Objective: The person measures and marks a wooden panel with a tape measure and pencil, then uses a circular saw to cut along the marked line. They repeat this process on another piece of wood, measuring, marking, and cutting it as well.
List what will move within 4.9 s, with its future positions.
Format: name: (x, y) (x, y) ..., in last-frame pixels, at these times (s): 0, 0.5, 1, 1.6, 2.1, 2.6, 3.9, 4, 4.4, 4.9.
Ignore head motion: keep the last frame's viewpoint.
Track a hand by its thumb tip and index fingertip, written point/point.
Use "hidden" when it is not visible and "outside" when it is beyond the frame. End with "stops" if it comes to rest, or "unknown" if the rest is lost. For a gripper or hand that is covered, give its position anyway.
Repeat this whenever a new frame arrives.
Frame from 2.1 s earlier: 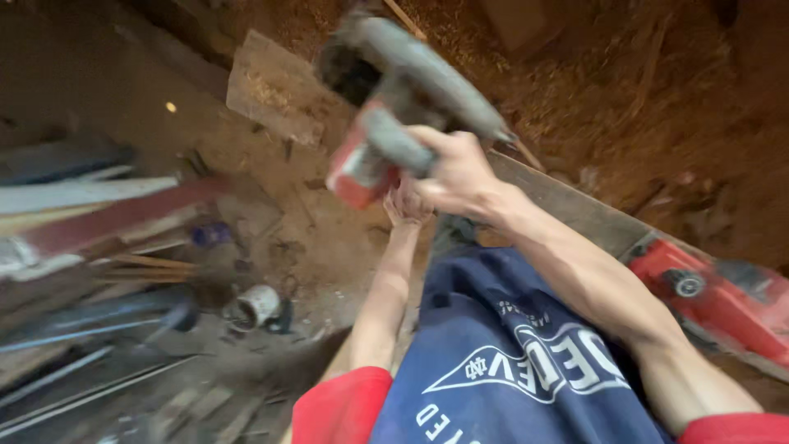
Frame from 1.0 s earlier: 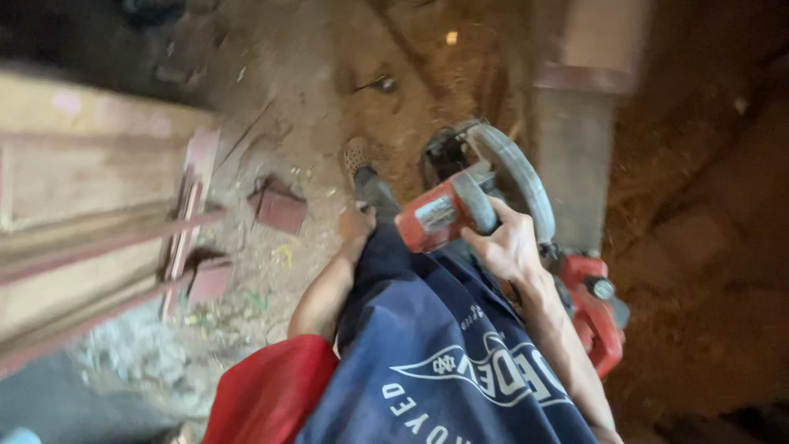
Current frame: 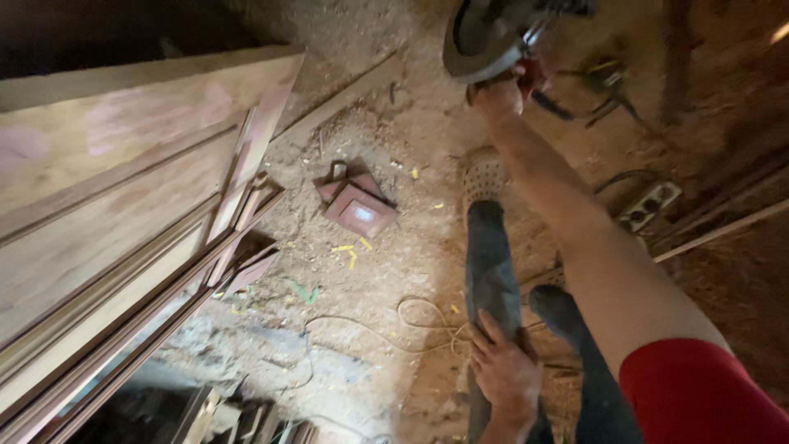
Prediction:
left hand: (524, 332)/(478, 314) (522, 342)/(481, 318) (632, 350)/(620, 309) outside outside outside outside outside outside outside
right hand: (481, 97)/(476, 81) (500, 190)/(500, 175) outside outside outside outside outside outside outside unknown

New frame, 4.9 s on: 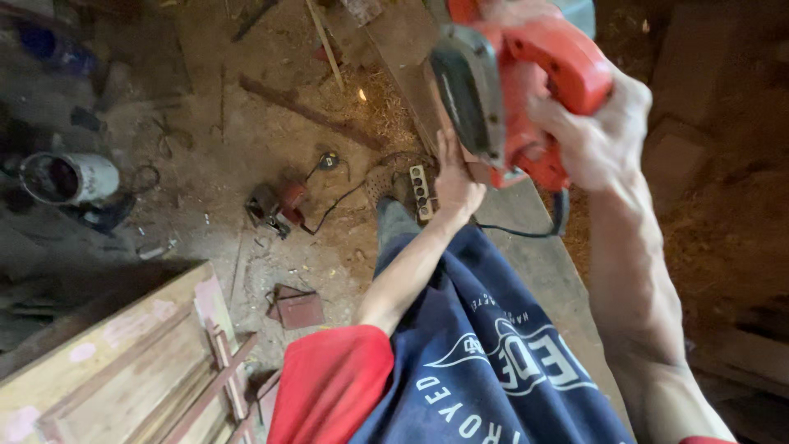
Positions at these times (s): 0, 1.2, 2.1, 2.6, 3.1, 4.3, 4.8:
red electric planer: (518, 80) (545, 189) (523, 192) (553, 216) stops
red-brown panel with tan centre: (439, 105) (470, 58) (544, 49) (697, 66) outside hidden hidden
left hand: (476, 170)/(449, 127) (420, 106)/(417, 103) (469, 99)/(471, 92) (592, 94)/(588, 98) (551, 114)/(535, 101) (375, 336)/(380, 330) (350, 382)/(349, 380)
right hand: (539, 103)/(549, 83) (572, 215)/(574, 196) (553, 214)/(560, 195) (672, 126)/(658, 122) (699, 54)/(681, 62) (432, 335)/(426, 326) (342, 365)/(340, 357)

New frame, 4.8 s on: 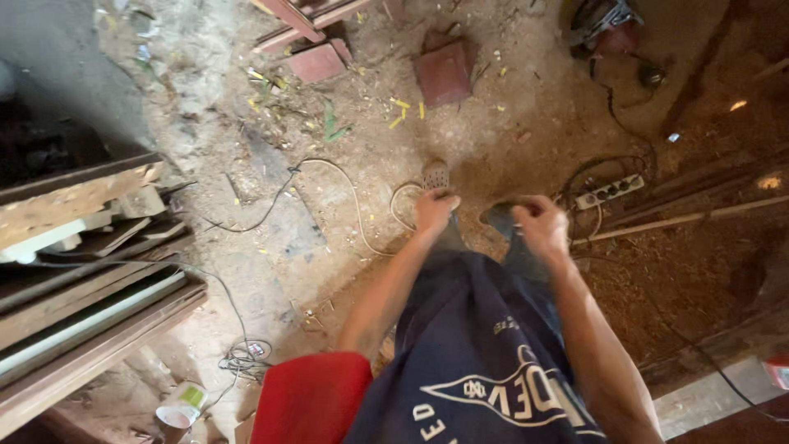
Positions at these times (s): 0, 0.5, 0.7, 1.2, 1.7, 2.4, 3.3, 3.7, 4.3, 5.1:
red-brown square raised panel: (341, 52) (341, 52) (341, 52) (341, 52) hidden hidden hidden (490, 120) (712, 246) (730, 344)
red-brown square raised panel: (314, 64) (314, 64) (314, 64) (314, 64) (314, 64) (329, 67) (402, 122) (592, 168) (716, 387) outside
dark red glossy square panel: (443, 75) (443, 75) (430, 68) (437, 89) (440, 92) (600, 171) stops
left hand: (455, 197)/(450, 191) (421, 154)/(423, 155) (414, 158)/(415, 158) (430, 153)/(429, 154) (418, 167)/(417, 167) (365, 172)/(364, 173) (363, 145)/(388, 139) (457, 141)/(461, 128) (713, 275)/(724, 265) (771, 369)/(781, 362)
right hand: (517, 208)/(520, 201) (444, 114)/(455, 109) (443, 92)/(461, 81) (445, 106)/(454, 106) (444, 105)/(452, 107) (348, 69)/(351, 51) (423, 135)/(423, 130) (621, 211)/(609, 213) (699, 431)/(693, 430) outside

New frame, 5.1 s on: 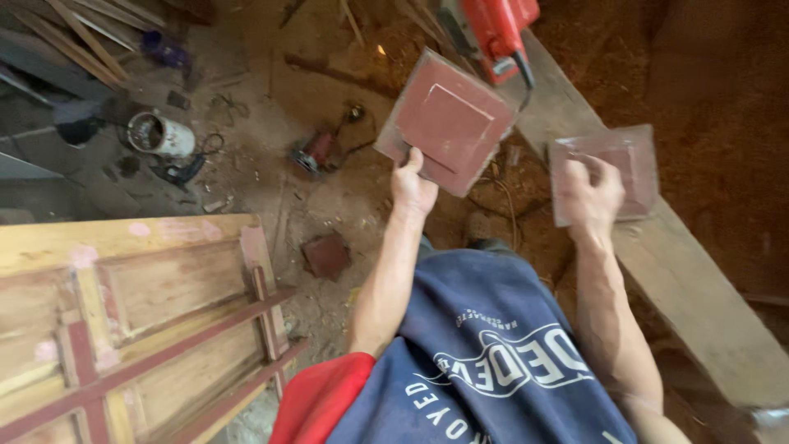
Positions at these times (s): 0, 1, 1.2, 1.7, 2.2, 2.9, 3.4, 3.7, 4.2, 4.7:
red electric planer: (491, 31) (515, 90) (531, 94) (556, 117) (527, 92) (515, 71) (506, 53) (501, 44) (526, 41) (560, 80)
red-brown square raised panel: (446, 123) (416, 94) (423, 63) (458, 36) (490, 25) (466, 21) (453, 22) (448, 20) (464, 43) (485, 29)
red-brown square raised panel: (604, 175) (663, 202) stops
left hand: (418, 147)/(414, 129) (381, 117)/(381, 110) (392, 85)/(394, 80) (436, 67)/(433, 68) (449, 31)/(440, 16) (446, 40)/(445, 25) (442, 41)/(441, 22) (442, 46)/(443, 24) (446, 45)/(429, 37) (472, 55)/(461, 55)
right hand: (575, 167)/(593, 158) (535, 63)/(547, 60) (552, 62)/(542, 70) (568, 67)/(552, 82) (541, 57)/(537, 75) (521, 22)/(519, 42) outside/(509, 21) outside/(504, 10) outside (567, 63)/(569, 55)

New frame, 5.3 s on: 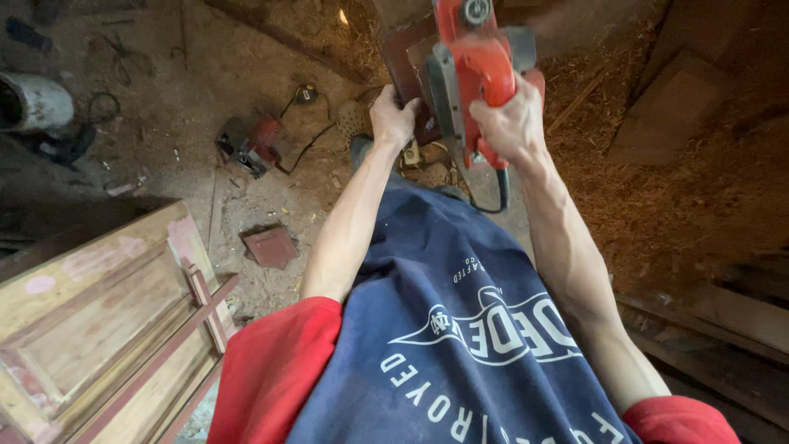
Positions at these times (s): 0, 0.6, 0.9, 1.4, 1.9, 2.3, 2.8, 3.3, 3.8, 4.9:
red electric planer: (478, 74) (563, 116) (589, 168) (546, 131) (485, 105) (474, 81) (455, 45) (530, 116) (493, 89) (562, 122)
red-brown square raised panel: (422, 68) (418, 44) (459, 68) (458, 66) (458, 47) (427, 50) (414, 66) (449, 65) (437, 62) (460, 57)
left hand: (416, 102)/(405, 91) (427, 91)/(418, 86) (519, 74)/(500, 59) (416, 74)/(400, 65) (410, 72)/(396, 40) (408, 79)/(400, 44) (406, 81)/(400, 43) (427, 94)/(395, 63) (423, 98)/(393, 63) (425, 95)/(412, 79)
right hand: (478, 105)/(480, 86) (566, 147)/(571, 116) (589, 183)/(593, 176) (542, 175)/(548, 154) (487, 150)/(494, 141) (478, 116)/(484, 107) (458, 59)/(465, 41) (528, 159)/(534, 154) (495, 134)/(500, 119) (560, 158)/(568, 145)

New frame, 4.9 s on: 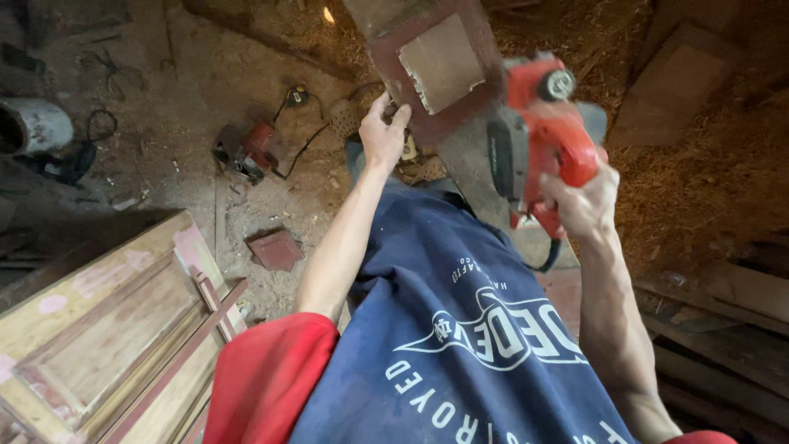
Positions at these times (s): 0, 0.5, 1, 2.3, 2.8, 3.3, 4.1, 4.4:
red electric planer: (546, 138) (522, 148) (463, 127) (570, 174) (573, 177) (570, 180) (566, 186) (562, 194)
red-brown square raised panel: (440, 64) (446, 66) (445, 52) (434, 60) (444, 65) (441, 59) (440, 33) (427, 28)
left hand: (406, 108)/(391, 90) (380, 69)/(358, 43) (385, 69)/(381, 49) (389, 52)/(371, 34) (417, 104)/(411, 96) (409, 79)/(398, 69) (378, 53)/(382, 59) (396, 50)/(371, 42)
right hand: (545, 176)/(554, 161) (514, 199)/(519, 184) (464, 170)/(472, 157) (563, 207)/(575, 189) (564, 209)/(572, 185) (564, 210)/(571, 188) (564, 228)/(571, 210) (566, 231)/(573, 205)

